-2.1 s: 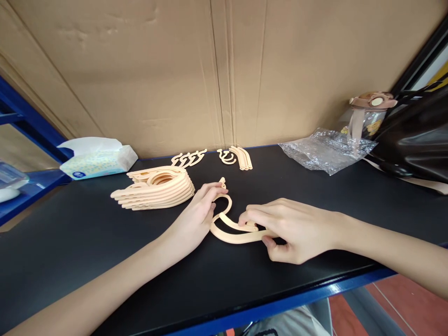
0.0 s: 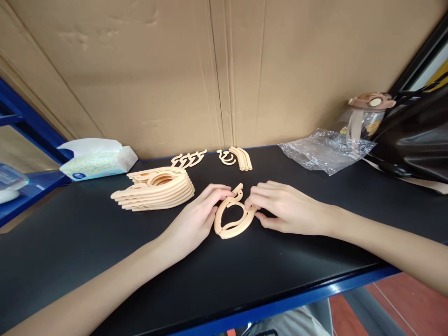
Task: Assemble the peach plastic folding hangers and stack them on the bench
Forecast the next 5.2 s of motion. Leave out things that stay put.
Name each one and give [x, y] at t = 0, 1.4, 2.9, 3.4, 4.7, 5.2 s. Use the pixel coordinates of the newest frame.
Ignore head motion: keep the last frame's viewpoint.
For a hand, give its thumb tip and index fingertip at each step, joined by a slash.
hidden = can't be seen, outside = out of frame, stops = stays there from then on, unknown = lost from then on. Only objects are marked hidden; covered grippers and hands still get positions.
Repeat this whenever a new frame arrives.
peach folded hanger: [233, 215] [232, 205] [232, 201] [152, 151] [154, 175] [155, 176]
left hand: [219, 205]/[237, 199] [236, 228]/[232, 183] [227, 219]/[232, 183] [152, 169]/[154, 134] [151, 184]/[159, 163] [152, 185]/[159, 162]
right hand: [258, 212]/[254, 214] [251, 197]/[257, 202] [258, 175]/[256, 198] [252, 180]/[251, 198] [251, 193]/[250, 205] [251, 193]/[250, 205]

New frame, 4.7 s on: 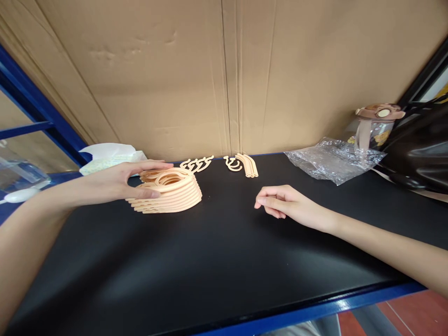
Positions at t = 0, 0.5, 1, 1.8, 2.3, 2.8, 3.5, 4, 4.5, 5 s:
peach curved hanger arm: [251, 163] [251, 163] [251, 163] [251, 163] [251, 163] [251, 163] [247, 161] [257, 162] [254, 163] [259, 159]
peach curved hanger arm: [253, 163] [253, 163] [253, 163] [253, 163] [253, 163] [253, 163] [250, 161] [260, 162] [256, 163] [260, 157]
left hand: [166, 187]/[172, 168] [167, 188]/[173, 167] [165, 188]/[173, 164] [217, 201]/[229, 179] [248, 228]/[253, 206] [242, 226]/[248, 206] stops
right hand: [260, 199]/[258, 211] [260, 200]/[258, 212] [260, 200]/[258, 212] [263, 198]/[261, 209] [264, 187]/[263, 197] [251, 165]/[256, 166] [243, 161]/[245, 156] [256, 161]/[256, 157] [252, 160]/[254, 158] [259, 159]/[263, 161]

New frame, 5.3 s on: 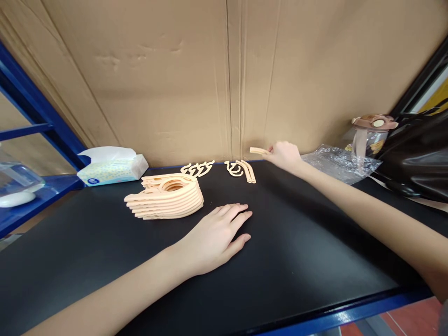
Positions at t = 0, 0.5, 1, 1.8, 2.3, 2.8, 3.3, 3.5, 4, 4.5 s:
peach curved hanger arm: [265, 153] [254, 210] [254, 214] [256, 217] [254, 215] [251, 214] stops
peach curved hanger arm: [265, 151] [254, 205] [254, 210] [255, 211] [252, 209] [250, 209] stops
peach hanger hook: [235, 169] [235, 169] [235, 169] [235, 169] [234, 170] [242, 193] [261, 253] [259, 250] [259, 253] [258, 255]
left hand: [249, 236]/[254, 216] [242, 218]/[245, 200] [241, 218]/[242, 216] [242, 220]/[240, 210] [237, 213]/[235, 213] [234, 213]/[233, 211] [236, 212]/[235, 212] stops
right hand: [265, 155]/[270, 158] [257, 210]/[257, 207] [255, 216]/[256, 213] [244, 179]/[245, 178] [235, 173]/[238, 177] [251, 198]/[253, 204] [283, 255]/[284, 264] [282, 253]/[282, 261] [284, 253]/[281, 262] [260, 217]/[256, 219]

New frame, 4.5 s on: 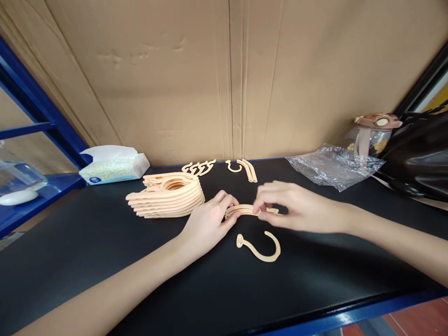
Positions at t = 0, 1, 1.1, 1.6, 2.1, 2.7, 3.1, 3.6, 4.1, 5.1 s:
peach curved hanger arm: [251, 206] [251, 208] [251, 208] [252, 207] [250, 208] [251, 210] [254, 209] [260, 208] stops
pair of peach hanger end pieces: [205, 168] [205, 168] [205, 168] [204, 170] [205, 176] [248, 197] [271, 199] [275, 197] stops
right hand: [262, 216]/[258, 218] [210, 179]/[205, 177] [209, 180]/[204, 178] [209, 178]/[198, 177] [205, 177]/[204, 181] [238, 195]/[237, 195] [272, 182]/[263, 184] [279, 199]/[275, 195] [278, 186]/[273, 185] [266, 266]/[270, 249]

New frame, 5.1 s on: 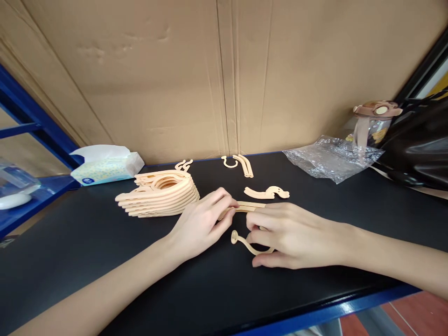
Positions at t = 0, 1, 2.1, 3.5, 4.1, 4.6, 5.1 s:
peach curved hanger arm: [244, 210] [248, 210] [249, 210] [225, 240] [217, 221] [232, 225] [235, 225]
peach hanger hook: [253, 249] [245, 188] [258, 181] [258, 185] [258, 190] [256, 190] [255, 194]
left hand: [233, 210]/[236, 212] [236, 215]/[234, 226] [228, 213]/[215, 214] [232, 193]/[235, 204] [239, 213]/[240, 222] [249, 228]/[241, 234] [248, 230]/[237, 236]
right hand: [256, 264]/[261, 247] [258, 211]/[256, 211] [260, 187]/[253, 182] [258, 185]/[259, 187] [257, 200]/[255, 187] [257, 200]/[244, 183] [256, 204]/[242, 188]

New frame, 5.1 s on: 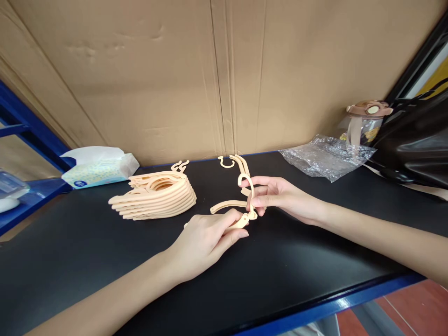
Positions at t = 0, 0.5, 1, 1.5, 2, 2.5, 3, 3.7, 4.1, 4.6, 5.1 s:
peach curved hanger arm: [230, 225] [232, 226] [234, 225] [233, 222] [233, 221] [234, 221] [234, 221] [210, 235] [201, 240] [201, 239] [202, 243]
peach curved hanger arm: [237, 203] [237, 203] [237, 203] [237, 203] [237, 203] [237, 203] [237, 203] [246, 206] [244, 215] [246, 225] [246, 218]
peach hanger hook: [251, 193] [251, 195] [253, 192] [257, 188] [255, 190] [255, 191] [255, 193] [225, 186] [223, 189] [222, 185] [225, 188]
left hand: [244, 230]/[233, 236] [244, 232]/[233, 238] [244, 227]/[236, 232] [243, 225]/[236, 227] [239, 222]/[236, 226] [241, 223]/[234, 232] [241, 223]/[236, 227] [236, 203]/[228, 216] [231, 203]/[232, 209] [227, 197]/[238, 200] [230, 203]/[237, 205]
right hand: [252, 203]/[237, 188] [250, 207]/[241, 196] [249, 203]/[246, 190] [249, 201]/[249, 175] [248, 201]/[250, 180] [247, 201]/[249, 181] [248, 203]/[249, 183] [248, 213]/[232, 192] [251, 211]/[250, 215] [247, 220]/[248, 217] [243, 220]/[247, 217]

